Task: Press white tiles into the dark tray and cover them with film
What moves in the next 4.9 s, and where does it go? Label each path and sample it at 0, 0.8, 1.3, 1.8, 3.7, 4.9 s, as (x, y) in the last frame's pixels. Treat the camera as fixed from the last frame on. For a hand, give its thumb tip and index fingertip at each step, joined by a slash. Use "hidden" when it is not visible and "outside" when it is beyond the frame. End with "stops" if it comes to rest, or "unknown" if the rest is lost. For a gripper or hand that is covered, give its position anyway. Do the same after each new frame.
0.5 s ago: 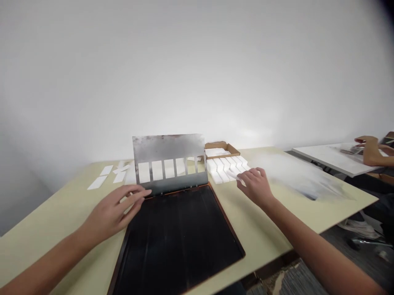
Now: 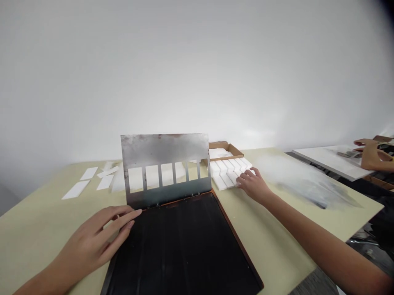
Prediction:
right hand: (238, 185)/(237, 178) (243, 183)/(234, 179) (238, 186)/(235, 179) (237, 185)/(235, 179) (240, 182)/(236, 176) (191, 162)/(192, 167)

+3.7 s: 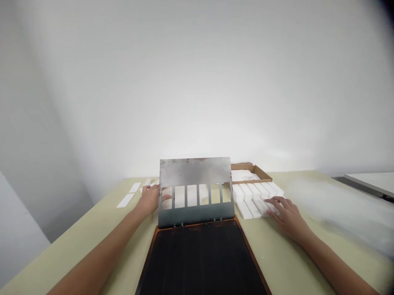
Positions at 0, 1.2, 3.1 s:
translucent plastic film sheet: hidden (208, 199) (161, 228)
right hand: (270, 209)/(266, 202) (213, 191)/(213, 194) (212, 229)/(191, 244)

